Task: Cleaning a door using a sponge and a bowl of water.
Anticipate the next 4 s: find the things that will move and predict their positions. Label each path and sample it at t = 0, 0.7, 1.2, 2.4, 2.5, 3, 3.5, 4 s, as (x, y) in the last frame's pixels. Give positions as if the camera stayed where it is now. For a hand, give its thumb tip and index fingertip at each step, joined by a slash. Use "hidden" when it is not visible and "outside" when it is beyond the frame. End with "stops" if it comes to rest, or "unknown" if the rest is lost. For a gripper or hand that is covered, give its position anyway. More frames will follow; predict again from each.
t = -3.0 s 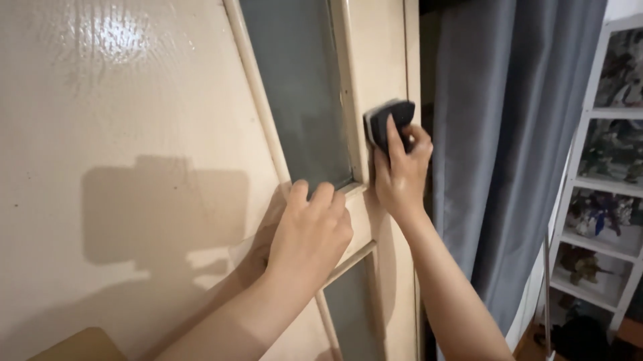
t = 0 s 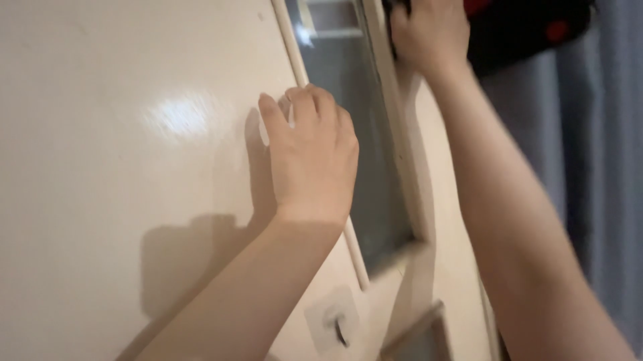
black and white sponge: hidden (438, 235) (415, 277) (404, 297) (369, 318) (393, 294) (398, 292) (354, 307)
left hand: (326, 149)/(321, 102) (330, 236)/(333, 198) (330, 264)/(330, 217) (331, 269)/(335, 230) (329, 269)/(333, 231) (301, 296)/(304, 269) (298, 337)/(306, 302) (269, 325)/(278, 291)

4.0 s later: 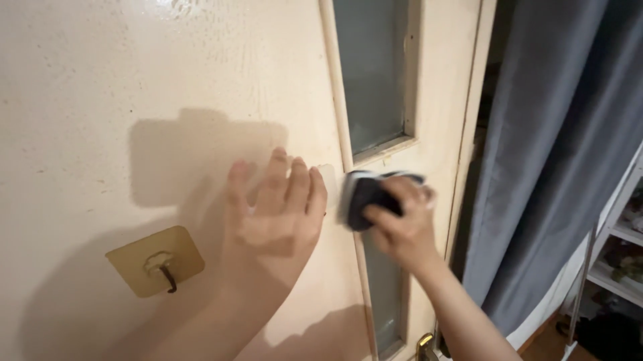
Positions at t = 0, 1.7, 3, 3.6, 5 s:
black and white sponge: (376, 198) outside (171, 141) (54, 91) outside
left hand: (297, 202)/(306, 172) (64, 1)/outside (60, 142)/(40, 108) outside outside
right hand: (387, 219)/(377, 208) outside (163, 170)/(161, 121) (102, 130)/(59, 81) outside

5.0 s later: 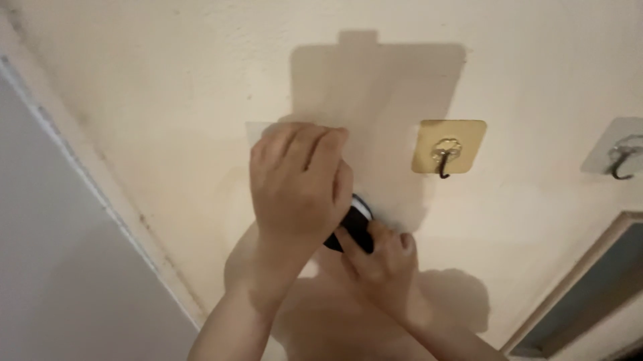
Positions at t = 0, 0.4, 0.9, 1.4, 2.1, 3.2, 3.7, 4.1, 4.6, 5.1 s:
black and white sponge: (353, 224) (418, 225) (417, 236) (501, 121) (499, 185) (613, 193) outside outside outside outside
left hand: (334, 154)/(341, 135) (407, 188)/(412, 176) (424, 174)/(429, 163) (423, 172)/(431, 159) (415, 184)/(415, 160) (601, 193)/(607, 177) (602, 195)/(611, 191) (609, 202)/(619, 199) (638, 211)/outside outside
right hand: (353, 245)/(341, 224) (397, 247)/(414, 219) (428, 248)/(447, 226) (469, 170)/(500, 124) (475, 207)/(499, 171) (574, 221)/(609, 193) outside outside outside outside

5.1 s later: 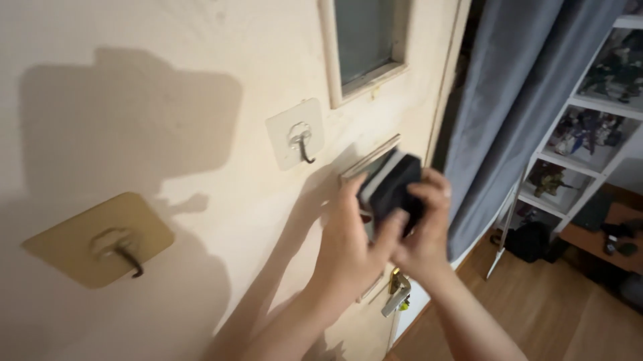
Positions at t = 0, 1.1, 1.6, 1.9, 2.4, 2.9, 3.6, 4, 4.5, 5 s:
black and white sponge: (392, 192) (357, 184) (353, 185) (375, 172) (339, 207) (277, 153) (254, 150) (296, 267) (306, 293) (312, 296)
left hand: (394, 213)/(364, 175) (325, 230)/(319, 210) (326, 233)/(320, 213) (314, 236)/(308, 217) (303, 251)/(296, 232) (260, 282)/(253, 264) (238, 277)/(230, 262) (240, 282)/(233, 268) (252, 281)/(241, 269) (257, 283)/(248, 271)
right hand: (385, 212)/(418, 184) (366, 203)/(365, 166) (356, 207)/(356, 170) (361, 202)/(362, 164) (320, 229)/(305, 221) (284, 196)/(249, 189) (273, 202)/(238, 198) (304, 277)/(277, 276) (316, 320)/(291, 310) (328, 318)/(317, 308)

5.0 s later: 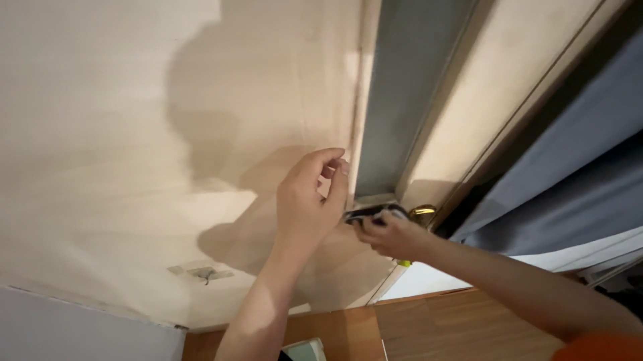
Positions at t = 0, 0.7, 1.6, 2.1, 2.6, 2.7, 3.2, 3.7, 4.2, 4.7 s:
black and white sponge: (374, 215) outside (423, 131) (382, 216) (376, 210) (384, 202) (375, 197) (375, 206) stops
left hand: (342, 165)/(339, 150) (349, 32)/(341, 4) (360, 56)/(354, 9) (354, 147)/(348, 116) (350, 156)/(344, 129) (349, 159)/(343, 130) (351, 168)/(344, 138) (351, 172)/(341, 141) (355, 176)/(344, 145) (354, 178)/(341, 145)
right hand: (380, 240)/(373, 227) outside (427, 148)/(438, 140) (383, 211)/(390, 208) (377, 227)/(384, 198) (384, 222)/(386, 191) (376, 209)/(373, 187) (380, 222)/(374, 197) (369, 219)/(359, 194) (365, 227)/(355, 198)

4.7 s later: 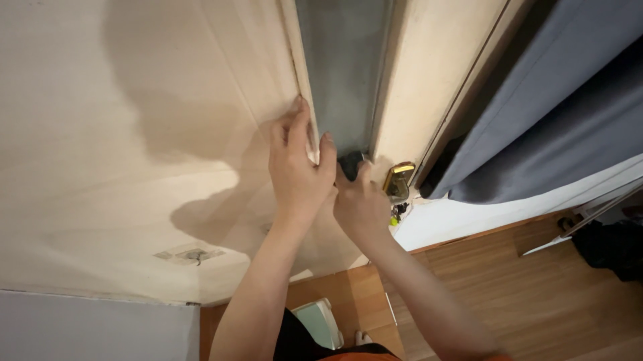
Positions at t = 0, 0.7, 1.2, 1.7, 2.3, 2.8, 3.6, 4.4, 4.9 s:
black and white sponge: (351, 164) (356, 168) (383, 187) (394, 136) (401, 124) outside hidden hidden hidden
left hand: (324, 139)/(305, 103) (322, 142)/(305, 107) (322, 139)/(306, 107) (384, 169)/(357, 131) (386, 100)/(373, 15) unknown
right hand: (345, 190)/(333, 160) (355, 190)/(351, 159) (390, 187)/(376, 160) (416, 141)/(386, 124) (458, 124)/(369, 93) outside unknown

